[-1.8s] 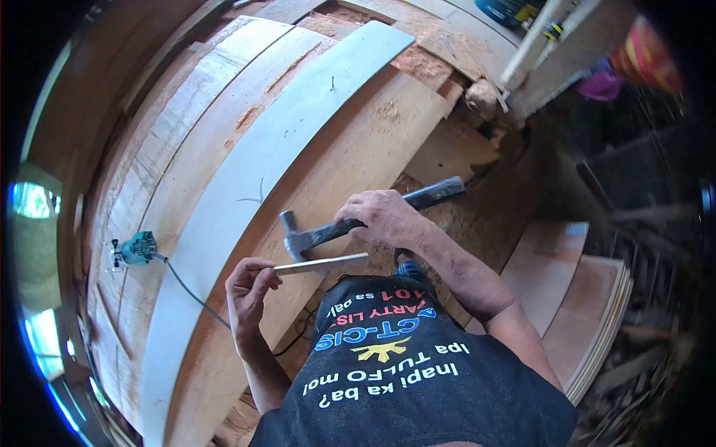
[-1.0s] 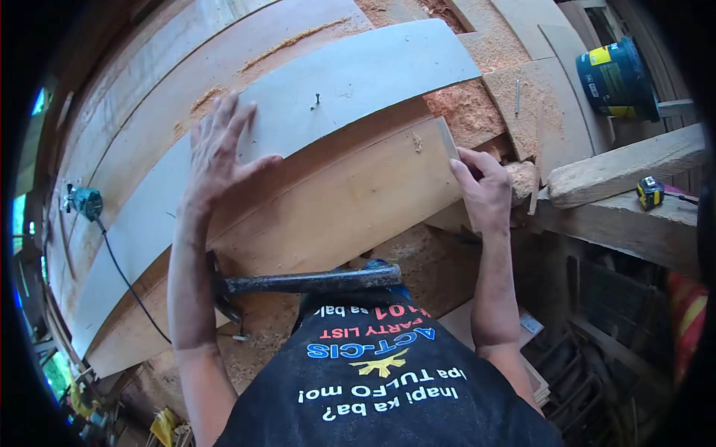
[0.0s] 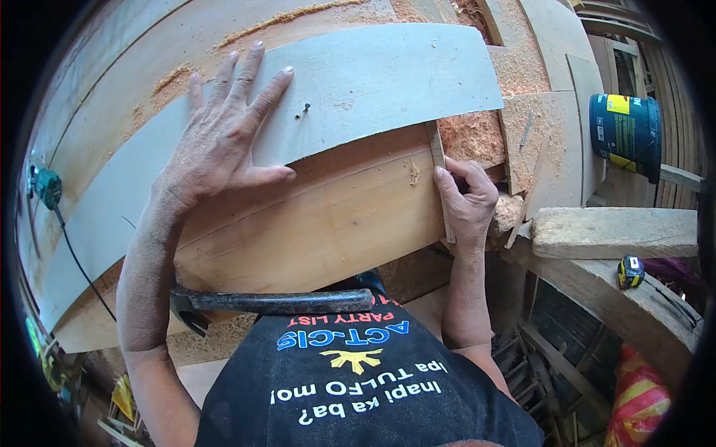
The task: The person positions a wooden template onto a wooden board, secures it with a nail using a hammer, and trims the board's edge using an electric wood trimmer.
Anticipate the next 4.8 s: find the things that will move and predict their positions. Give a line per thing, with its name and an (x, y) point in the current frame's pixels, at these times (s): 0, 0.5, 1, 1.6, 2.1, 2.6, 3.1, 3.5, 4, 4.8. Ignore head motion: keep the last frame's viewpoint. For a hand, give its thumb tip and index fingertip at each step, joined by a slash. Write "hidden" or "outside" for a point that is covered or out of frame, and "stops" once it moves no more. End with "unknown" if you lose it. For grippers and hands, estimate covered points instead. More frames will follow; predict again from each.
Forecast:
claw hammer: (260, 303) (260, 303) (260, 303) (260, 303) (260, 303) (260, 303) (260, 303) (260, 303) (252, 288) (501, 204)
short flat wooden strip: (442, 179) (443, 179) (442, 179) (442, 178) (442, 179) (442, 179) (443, 180) (443, 180) (367, 212) (367, 212)
right hand: (440, 170)/(443, 158) (440, 169)/(443, 158) (439, 169)/(442, 157) (439, 169)/(442, 157) (441, 170)/(443, 157) (441, 170)/(443, 158) (441, 170)/(444, 157) (443, 172)/(448, 159) (305, 323)/(274, 285) (456, 312)/(475, 246)

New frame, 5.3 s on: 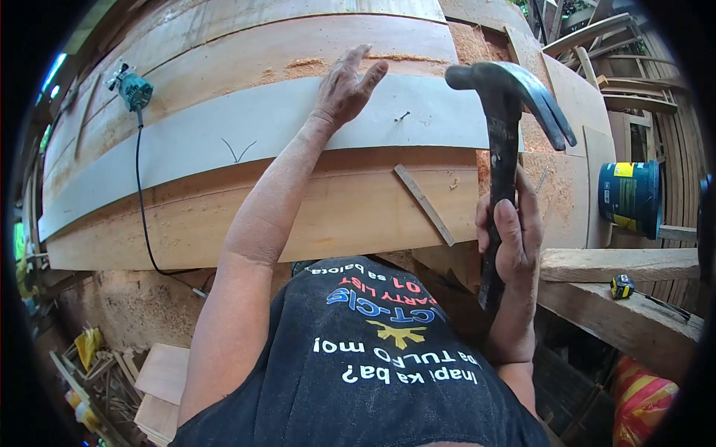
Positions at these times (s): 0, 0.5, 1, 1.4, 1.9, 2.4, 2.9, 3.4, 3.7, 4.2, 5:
claw hammer: (503, 162) (563, 148) (525, 162) (455, 164) (410, 200) (371, 220) (217, 204) (80, 208) (45, 208) (42, 211) (80, 168)
left hand: (387, 68)/(365, 47) (385, 67)/(361, 45) (383, 66)/(363, 47) (383, 68)/(364, 45) (381, 78)/(372, 68) (163, 237)/(142, 236) (116, 253)/(110, 250) (89, 213)/(82, 212) (90, 213)/(82, 213) (88, 213)/(81, 213) (88, 220)/(82, 217)
right hand: (507, 202)/(508, 159) (545, 197)/(520, 141) (518, 221)/(499, 177) (460, 186)/(457, 154) (405, 224)/(404, 207) (372, 248)/(371, 224) (213, 235)/(216, 203) (84, 226)/(76, 208) (49, 224)/(41, 213) (47, 225)/(38, 217) (79, 174)/(75, 165)

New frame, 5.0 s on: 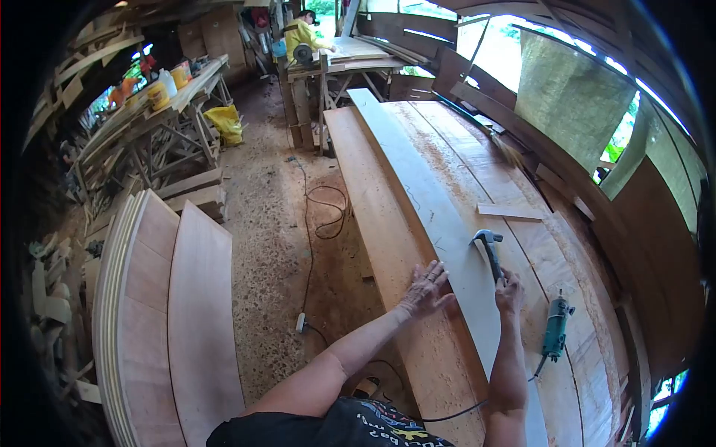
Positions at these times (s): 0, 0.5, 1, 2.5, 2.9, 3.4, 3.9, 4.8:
claw hammer: (494, 264) (496, 277) (497, 282) (580, 363) (569, 383) stops
right hand: (498, 279)/(505, 264) (464, 316)/(477, 304) (466, 316)/(478, 305) (564, 398)/(571, 397) outside outside outside unknown

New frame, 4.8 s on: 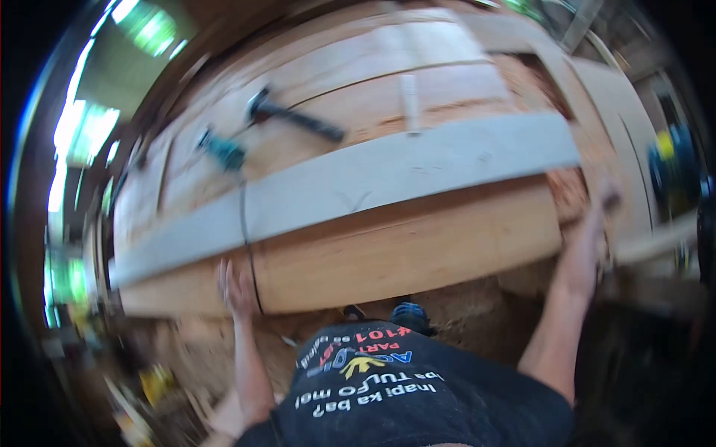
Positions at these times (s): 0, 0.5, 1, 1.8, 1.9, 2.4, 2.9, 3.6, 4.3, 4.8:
teal electric wood trimmer: (223, 150) (223, 150) (223, 150) (223, 150) (223, 150) (216, 149) (205, 171) (535, 241) (547, 276) (522, 230)
thin gray metal rod: hidden hidden hidden (337, 148) (315, 149) (307, 155) stops
left hand: (242, 275)/(230, 263) (246, 275)/(228, 264) (243, 277)/(226, 267) (235, 274)/(219, 265) (217, 263)/(203, 255) (201, 236)/(192, 226) (212, 184)/(200, 154) (517, 285)/(540, 220) (542, 285)/(555, 257) (533, 253)/(535, 207)
right hand: (586, 161)/(596, 173) (589, 189)/(593, 194) (580, 180)/(585, 187) (345, 154)/(348, 149) (316, 152)/(316, 142) (216, 176)/(230, 138) (214, 186)/(219, 162) (474, 273)/(501, 247) (532, 277)/(554, 268) (508, 302)/(526, 289)

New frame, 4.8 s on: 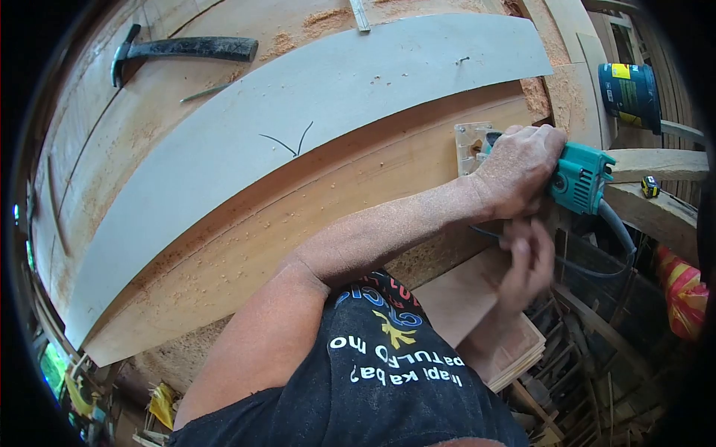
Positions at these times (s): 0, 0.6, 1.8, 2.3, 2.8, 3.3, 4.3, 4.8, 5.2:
teal electric wood trimmer: (543, 168) (545, 160) (564, 104) (564, 106) (562, 106) (563, 107) (604, 250) (610, 281) (631, 325)
left hand: (548, 191)/(559, 145) (559, 188)/(557, 143) (602, 92)/(608, 93) (620, 81)/(612, 72) (498, 136)/(490, 89) (499, 132)/(490, 87) (348, 233)/(338, 183) (351, 233)/(341, 189) (251, 332)/(227, 329)
right hand: (520, 240)/(533, 223) (503, 160)/(537, 148) (535, 90)/(548, 86) (535, 93)/(550, 90) (535, 95)/(548, 92) (535, 96)/(548, 94) (609, 261)/(610, 243) (600, 265)/(609, 265) (614, 309)/(610, 331)

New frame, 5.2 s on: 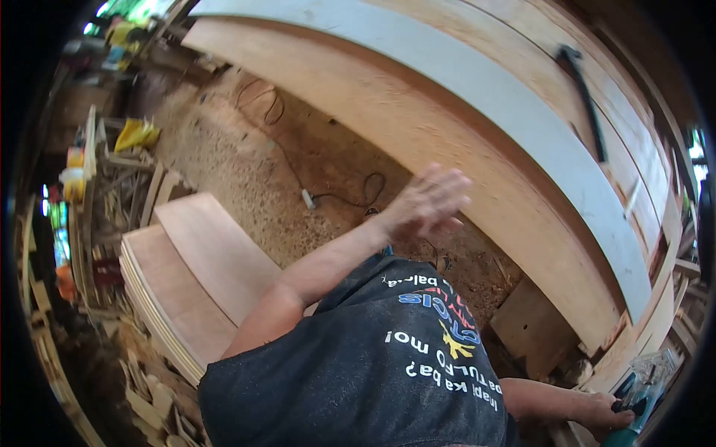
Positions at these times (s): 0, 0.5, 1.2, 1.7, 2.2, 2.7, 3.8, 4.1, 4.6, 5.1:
teal electric wood trimmer: (638, 408) hidden outside outside outside outside (183, 13) stops
left hand: (456, 224)/(469, 199) (266, 241)/(268, 247) (240, 195)/(243, 200) (218, 169)/(221, 174) (164, 92)/(166, 92) (166, 28)/(169, 26) (202, 4)/(205, 4) (193, 13)/(203, 8) (194, 17)/(197, 14) (194, 17)/(198, 13)
right hand: (633, 397)/(626, 411) (670, 129)/(676, 149) outside outside outside outside (183, 14)/(188, 12) stops

